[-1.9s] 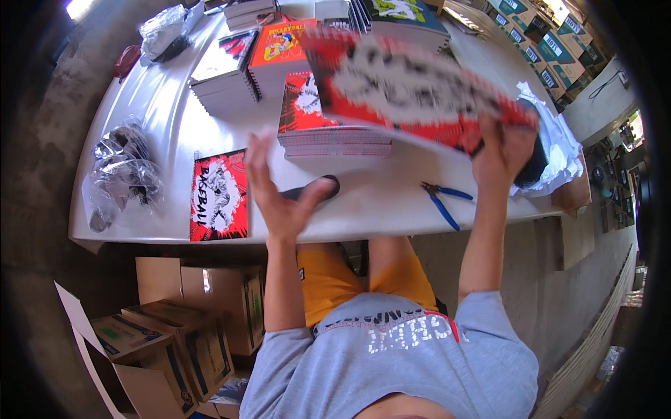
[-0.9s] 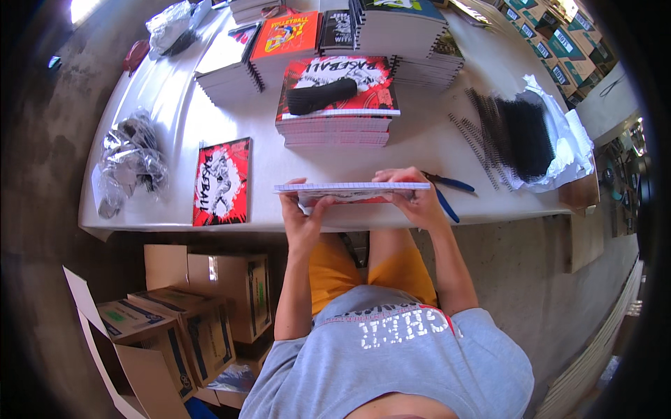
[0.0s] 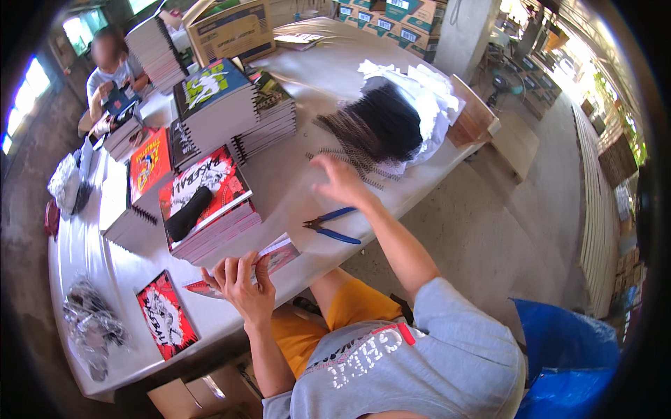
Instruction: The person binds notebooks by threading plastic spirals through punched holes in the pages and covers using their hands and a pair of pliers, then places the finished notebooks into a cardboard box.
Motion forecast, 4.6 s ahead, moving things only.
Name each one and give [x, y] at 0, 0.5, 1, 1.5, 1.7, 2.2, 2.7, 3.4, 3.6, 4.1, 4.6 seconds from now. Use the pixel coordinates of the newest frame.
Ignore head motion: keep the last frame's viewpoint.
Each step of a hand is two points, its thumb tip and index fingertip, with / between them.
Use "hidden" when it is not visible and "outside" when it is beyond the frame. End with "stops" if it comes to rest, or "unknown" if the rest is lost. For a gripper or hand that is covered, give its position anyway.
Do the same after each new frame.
red baseball notebook: [250, 268] [252, 263] [244, 273] [243, 273] [244, 273] [245, 272] [246, 272] [239, 281] [242, 282] [240, 287] [229, 288]
black rubber pad: [189, 214] [189, 214] [189, 214] [189, 214] [189, 214] [189, 214] [189, 214] [183, 193] [205, 171] [307, 249] [295, 287]
black plastic spiral coil: hidden [332, 150] [309, 227] [310, 230] [310, 230] [319, 234] [328, 239] [323, 259] [324, 257] [316, 261] [341, 265]
left hand: [264, 256]/[256, 254] [262, 253]/[258, 242] [272, 256]/[261, 246] [281, 253]/[271, 247] [283, 252]/[273, 247] [292, 248]/[270, 249] [295, 251]/[267, 260] [292, 266]/[264, 272] [292, 262]/[264, 273] [291, 265]/[262, 279] [289, 269]/[245, 261]
right hand: [317, 198]/[313, 175] [316, 161]/[303, 148] [302, 226]/[291, 218] [309, 230]/[296, 226] [313, 233]/[303, 229] [317, 240]/[305, 229] [316, 234]/[304, 238] [206, 198]/[190, 175] [223, 193]/[206, 163] [299, 253]/[282, 254] [283, 259]/[272, 263]

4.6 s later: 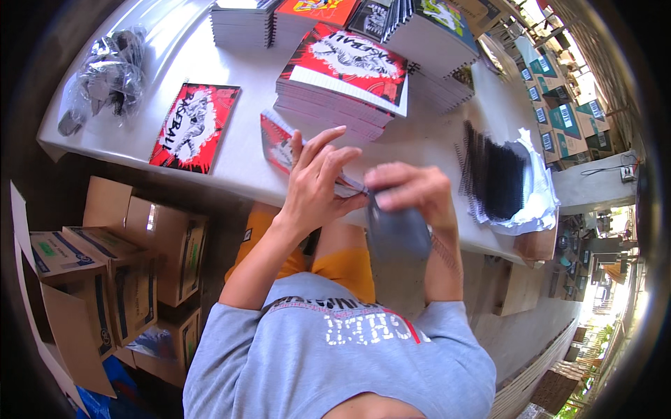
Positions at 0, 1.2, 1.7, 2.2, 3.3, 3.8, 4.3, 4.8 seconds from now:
red baseball notebook: [306, 162] [336, 174] [354, 178] [358, 190] [351, 195] [373, 210] [357, 169] [353, 156]
black rubber pad: [396, 225] [387, 192] [348, 150] [354, 132] [381, 73] stops
blue-handled pliers: [416, 211] [416, 211] [416, 211] [416, 211] [413, 209] [425, 240] [406, 242] [398, 241]
black plastic spiral coil: [435, 243] [427, 238] [403, 197] [386, 193] [365, 176] [388, 190] [387, 160] [377, 153]
left hand: [373, 200]/[354, 157] [361, 181]/[326, 149] [349, 177]/[313, 137] [347, 175]/[304, 128] [315, 153]/[308, 139] [360, 189]/[334, 183] [365, 195]/[356, 190] [354, 188]/[343, 190]
right hand: [391, 190]/[381, 184] [388, 163]/[380, 152] [371, 159]/[356, 143] [364, 141]/[345, 123] [397, 218]/[416, 193] [406, 248]/[425, 213] [388, 258]/[399, 221] [374, 261]/[382, 220]

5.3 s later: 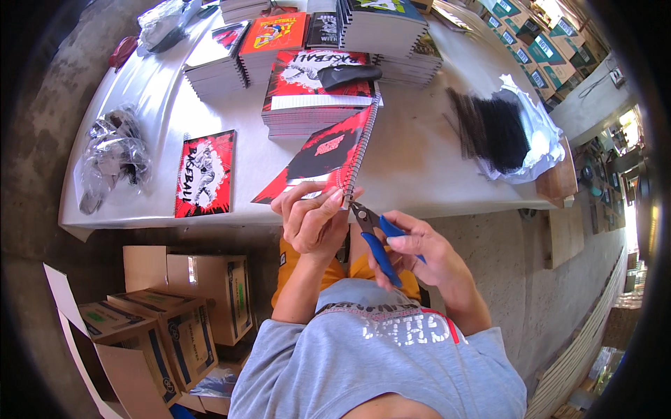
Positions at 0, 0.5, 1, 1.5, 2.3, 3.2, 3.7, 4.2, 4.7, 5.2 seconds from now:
red baseball notebook: [325, 157] [247, 239] [209, 173] stops
red baseball notebook: [320, 78] [320, 78] [320, 78] [320, 78] [313, 72] [343, 164] [328, 179] [327, 165] [325, 167] [325, 170]
blue-handled pliers: [380, 237] [407, 201] [423, 177] stops
black plastic spiral coil: [363, 147] [264, 217] [238, 168] [238, 180] [235, 173] stops
black plastic spiral coil: hidden hidden hidden hidden hidden hidden hidden hidden [486, 114] [418, 165]
left hand: [348, 189]/[338, 193] [189, 212]/[190, 202] [175, 162]/[153, 150] [197, 191]/[184, 180] [300, 111]/[258, 85] [301, 181]/[280, 156] [315, 180]/[270, 164] [375, 172]/[374, 160] [382, 175]/[383, 151] [381, 175]/[380, 151]
right hand: [393, 244]/[365, 224] [390, 169]/[397, 137] [231, 152]/[241, 134] [251, 132]/[251, 119] [356, 59]/[365, 56] [398, 164]/[415, 142] [362, 187]/[379, 162] [460, 131]/[470, 119] [483, 105]/[474, 88] [418, 167]/[410, 153]

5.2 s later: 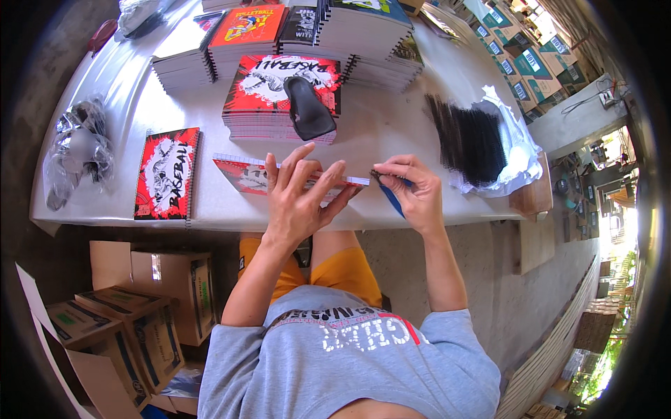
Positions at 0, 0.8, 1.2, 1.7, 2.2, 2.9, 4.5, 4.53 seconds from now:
red baseball notebook: [285, 178] [281, 177] [280, 172] [280, 180] [273, 187] [269, 177] [287, 191] [287, 191]
black rubber pad: [309, 108] [309, 108] [309, 108] [309, 108] [303, 106] [371, 213] [391, 158] [390, 159]
black plastic spiral coil: [386, 178] [383, 178] [383, 186] [384, 190] [392, 213] [364, 206] [385, 191] [387, 196]
left hand: [345, 187]/[345, 162] [348, 190]/[348, 165] [343, 187]/[347, 160] [354, 189]/[336, 173] [353, 205]/[324, 194] [340, 205]/[321, 198] [321, 184]/[281, 155] [320, 184]/[280, 156]
right hand: [386, 180]/[378, 165] [371, 188]/[364, 171] [379, 197]/[366, 176] [382, 184]/[374, 177] [303, 118]/[314, 73] [382, 204]/[368, 186] [355, 166]/[348, 156] [354, 167]/[346, 158]

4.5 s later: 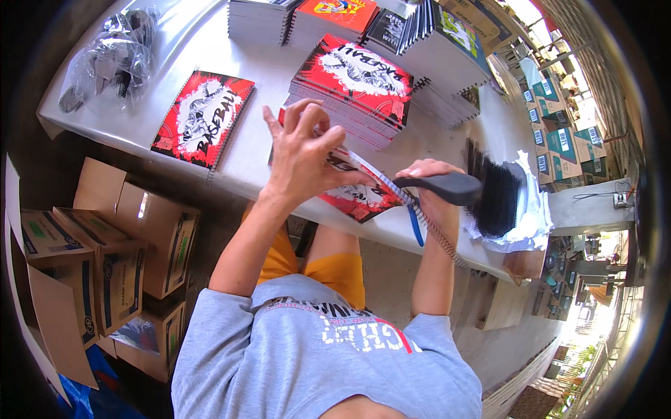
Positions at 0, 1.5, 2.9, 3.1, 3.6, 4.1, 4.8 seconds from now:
red baseball notebook: [344, 180] [364, 195] [366, 205] [368, 196] [381, 166] [372, 168] [380, 168]
black rubber pad: [446, 188] [393, 149] [351, 145] [371, 93] [382, 81] stops
blue-handled pliers: [414, 220] [414, 220] [414, 220] [414, 220] [416, 212] [424, 215] [403, 246]
black plastic spiral coil: [426, 218] [405, 207] [378, 200] [375, 189] [383, 160] [379, 150] [398, 160]
left hand: [368, 185]/[342, 144] [368, 188]/[339, 148] [358, 192]/[325, 119] [354, 166]/[322, 123] [336, 170]/[334, 150] [338, 172]/[327, 149] [344, 192]/[361, 178]
right hand: [404, 181]/[403, 171] [386, 157]/[381, 144] [354, 142]/[350, 131] [379, 100]/[375, 87] [409, 224]/[425, 202] [412, 221]/[425, 203] [381, 248]/[385, 216]

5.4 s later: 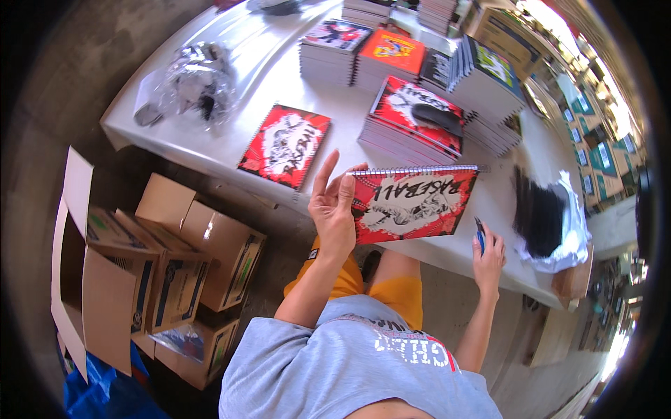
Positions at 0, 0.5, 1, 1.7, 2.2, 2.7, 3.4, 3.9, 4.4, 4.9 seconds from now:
red baseball notebook: [412, 202] [295, 155] [284, 150] stops
red baseball notebook: [416, 115] [416, 115] [416, 115] [416, 115] [432, 106] [458, 61] [410, 187] [418, 188] [411, 189] [406, 190]
black plastic spiral coil: [413, 170] [267, 122] [256, 136] stops
black plastic spiral coil: hidden hidden hidden hidden hidden hidden hidden hidden [543, 176] [477, 217]
left hand: [348, 179]/[332, 154] [227, 182]/[219, 181] [245, 171]/[236, 160] [367, 116]/[351, 98] [394, 133]/[381, 103] [386, 116]/[356, 77] [375, 196]/[356, 164] [432, 206]/[431, 201] [438, 214]/[449, 200] [446, 218]/[446, 201]
right hand: [475, 239]/[482, 223] [349, 135]/[364, 104] [320, 123]/[321, 115] [470, 122]/[466, 124] [463, 95]/[456, 94] [499, 83]/[500, 74] [426, 205]/[445, 185] [499, 193]/[511, 184] [544, 180]/[544, 162] [471, 223]/[471, 205]

